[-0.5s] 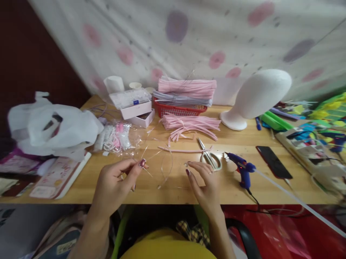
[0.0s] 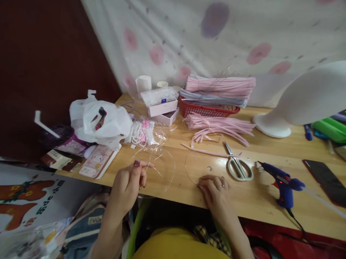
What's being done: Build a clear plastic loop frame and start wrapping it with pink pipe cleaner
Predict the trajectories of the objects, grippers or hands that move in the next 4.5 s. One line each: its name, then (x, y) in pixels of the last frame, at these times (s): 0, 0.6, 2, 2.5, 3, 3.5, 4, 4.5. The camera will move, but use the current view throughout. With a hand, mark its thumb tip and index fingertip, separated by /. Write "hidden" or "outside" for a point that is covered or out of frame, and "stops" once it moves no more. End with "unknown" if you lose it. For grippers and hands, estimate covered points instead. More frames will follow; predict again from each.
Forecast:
clear plastic loop frame: (155, 168) (167, 172) (191, 177) stops
thin clear plastic strip: (189, 175) (193, 178) (251, 165) (236, 153) (201, 157) (194, 163) (194, 164) (192, 160)
left hand: (138, 162)/(150, 172) (157, 154)/(161, 161) (207, 175)/(202, 175) (187, 159)/(183, 146) (175, 168)/(179, 165) (171, 179)/(175, 176) (172, 176)/(177, 174) (170, 173)/(175, 171)
right hand: (202, 185)/(201, 188) (211, 191)/(210, 189) (275, 176)/(272, 175) (279, 177)/(276, 177) (226, 166)/(223, 165) (218, 168)/(213, 166) stops

